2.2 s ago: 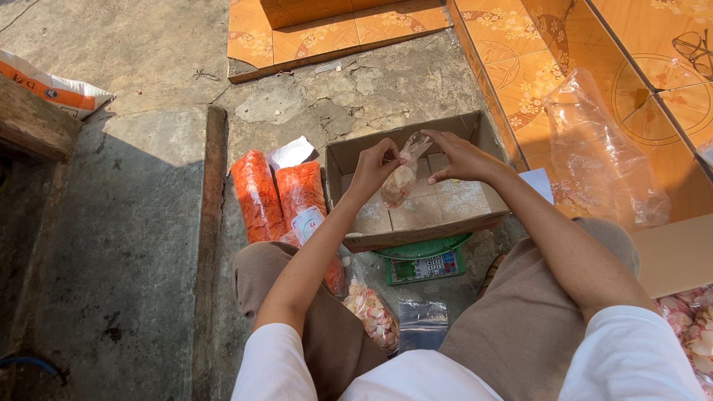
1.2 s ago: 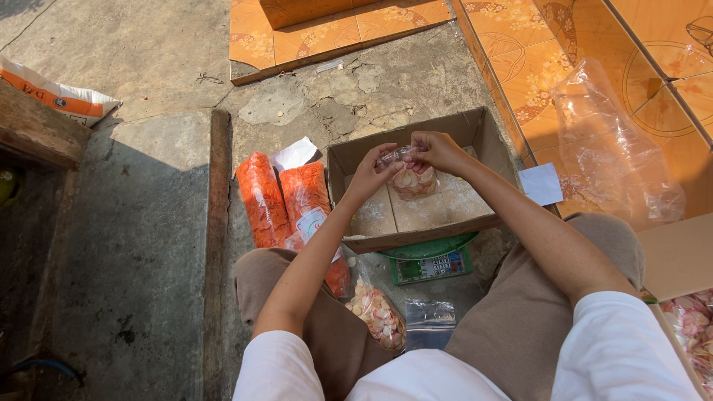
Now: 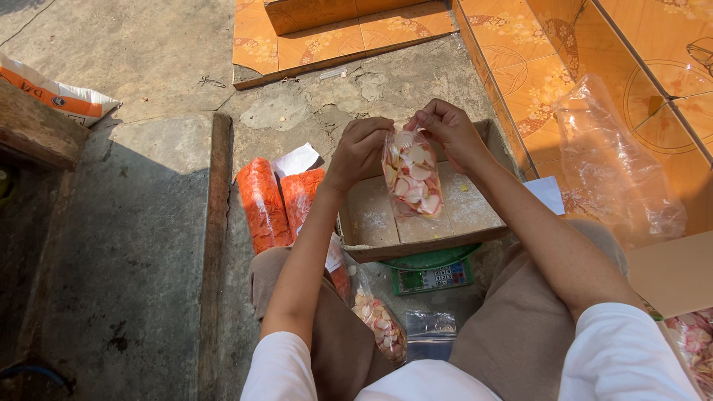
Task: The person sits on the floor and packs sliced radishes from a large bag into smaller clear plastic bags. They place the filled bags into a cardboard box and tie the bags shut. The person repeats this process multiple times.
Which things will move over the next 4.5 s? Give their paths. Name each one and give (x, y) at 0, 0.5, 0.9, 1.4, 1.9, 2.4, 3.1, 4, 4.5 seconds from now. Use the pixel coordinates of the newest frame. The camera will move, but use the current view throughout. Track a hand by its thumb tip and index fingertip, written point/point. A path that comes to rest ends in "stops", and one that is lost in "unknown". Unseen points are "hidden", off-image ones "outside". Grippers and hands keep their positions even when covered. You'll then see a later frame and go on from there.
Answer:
small clear bag of slices: (411, 170) (404, 181) (402, 197) (407, 197) stops
left hand: (387, 144)/(388, 133) (391, 153)/(395, 154) (406, 175)/(403, 170) (401, 183)/(402, 177) (405, 185)/(396, 173) (400, 187)/(399, 178) (407, 194)/(404, 187) (401, 187)/(404, 187) (399, 188)/(398, 181)
right hand: (419, 113)/(421, 123) (410, 149)/(412, 149) (411, 174)/(414, 174) (407, 180)/(410, 177) (407, 179)/(414, 179) (412, 190)/(409, 192) (411, 191)/(410, 192) (414, 188)/(412, 185) (405, 188)/(407, 184)

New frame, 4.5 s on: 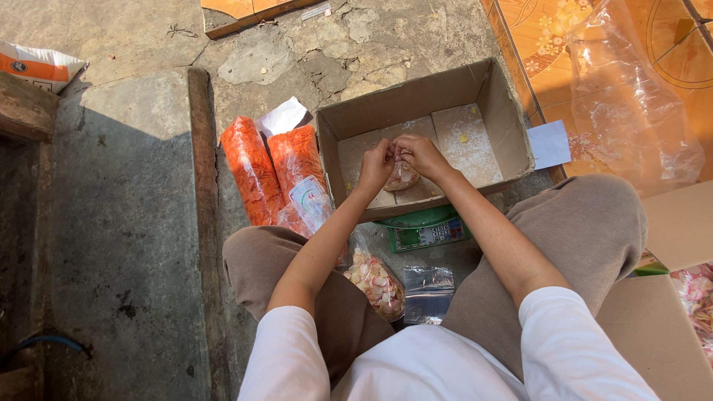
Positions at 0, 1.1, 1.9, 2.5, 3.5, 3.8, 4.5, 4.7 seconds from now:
small clear bag of slices: (401, 172) (401, 172) (403, 174) (397, 156) outside outside hidden hidden
left hand: (392, 156)/(391, 149) (392, 155)/(390, 148) (397, 160)/(392, 155) (391, 140)/(390, 142) (466, 105)/(471, 77) (410, 114)/(414, 101) (328, 156)/(328, 147) (309, 182)/(307, 172)
right hand: (399, 157)/(400, 152) (400, 154)/(399, 159) (404, 158)/(403, 157) (395, 178)/(398, 136) outside outside (400, 239)/(393, 237) (371, 259)/(373, 239)

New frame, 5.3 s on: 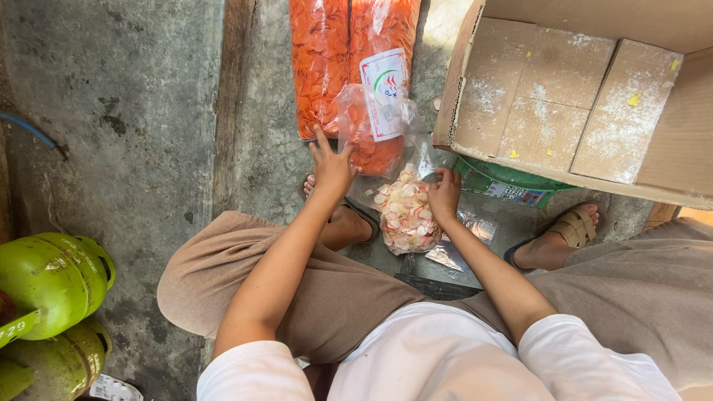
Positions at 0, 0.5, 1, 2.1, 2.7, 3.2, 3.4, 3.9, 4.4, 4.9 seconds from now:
large labelled clear bag of slices: (404, 205) (393, 198) (393, 189) (399, 200) (399, 200) (399, 200) (399, 200) (398, 206) (402, 204) (403, 212)
left hand: (356, 172)/(353, 153) (302, 165)/(304, 164) (342, 143)/(346, 135) (449, 125)/(449, 112) (458, 81)/(451, 75) (444, 82)/(443, 81) (436, 86)/(434, 81) (380, 157)/(376, 152) (378, 189)/(382, 180) (382, 187)/(382, 186)
right hand: (430, 185)/(432, 174) (427, 162)/(428, 160) (426, 152)/(431, 145) (430, 203)/(427, 197) (432, 209)/(429, 204) (438, 207)/(435, 203) (435, 202)/(432, 196) (395, 169)/(393, 165) (419, 175)/(414, 168) (407, 195)/(402, 191)

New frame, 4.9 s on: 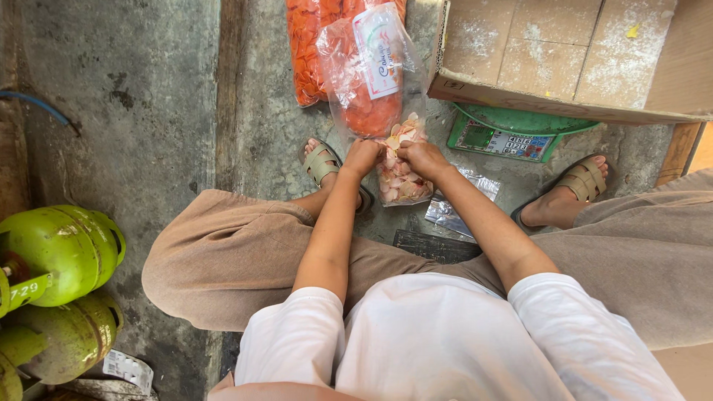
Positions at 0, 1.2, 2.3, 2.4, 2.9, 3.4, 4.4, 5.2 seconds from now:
large labelled clear bag of slices: (401, 167) (398, 147) (410, 173) stops
small clear plastic bag: hidden hidden (454, 202) (454, 202) (463, 201) (459, 199) (541, 216) (518, 231)
left hand: (382, 157)/(381, 156) (367, 140)/(373, 139) (446, 152)/(438, 154) (449, 158)/(442, 159) (448, 143)/(446, 144) (449, 186)/(453, 162) (482, 155)/(484, 138) (480, 122)/(482, 143)
right hand: (406, 161)/(400, 158) (424, 158)/(421, 155) (448, 190)/(449, 184) (449, 186)/(447, 185) (437, 181)/(438, 174) (457, 170)/(455, 168) (599, 201)/(625, 165) (489, 162)/(497, 179)

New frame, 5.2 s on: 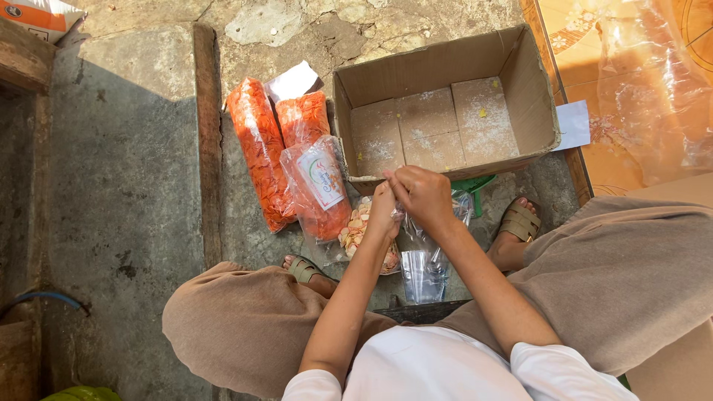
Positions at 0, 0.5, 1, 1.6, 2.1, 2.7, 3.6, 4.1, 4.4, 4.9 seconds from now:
small clear plastic bag: (435, 225) (430, 210) (387, 172) (430, 156) (428, 168) (394, 185) (354, 186) (359, 202) stops
left hand: (392, 172)/(399, 184) (412, 185)/(413, 186) (389, 161)/(383, 170) (426, 180)/(413, 171) (419, 183)/(408, 157) (379, 171)/(373, 168) (335, 190)/(340, 184) (349, 209)/(348, 196) stops
right hand: (382, 178)/(398, 190) (416, 154)/(439, 169) (392, 175)/(403, 176) (445, 142)/(461, 110) (439, 148)/(462, 108) (411, 175)/(415, 156) (369, 236)/(358, 226) (380, 257)/(375, 235) (380, 259)/(380, 239) (387, 245)/(386, 237)

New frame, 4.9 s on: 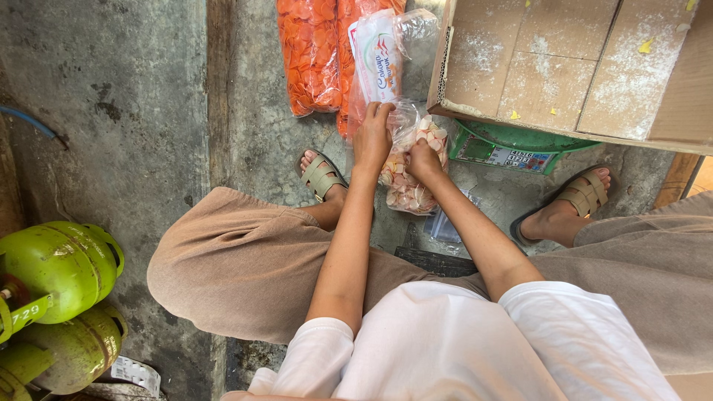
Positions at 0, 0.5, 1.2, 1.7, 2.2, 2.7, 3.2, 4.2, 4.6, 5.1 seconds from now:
left hand: (381, 127)/(390, 108) (387, 139)/(391, 117) (386, 136)/(386, 108) (392, 133)/(398, 105) (398, 137)/(404, 118) (398, 140)/(403, 111) (406, 147)/(406, 115) (397, 134)/(399, 107) (395, 136)/(398, 106) (399, 139)/(404, 108)
right hand: (407, 166)/(408, 155) (408, 148)/(412, 134) (425, 138)/(420, 138) (404, 195)/(390, 164) (408, 199)/(389, 170) (411, 172)/(410, 151) (401, 131)/(412, 115) (403, 192)/(390, 162) (408, 198)/(393, 170) (406, 193)/(392, 172)

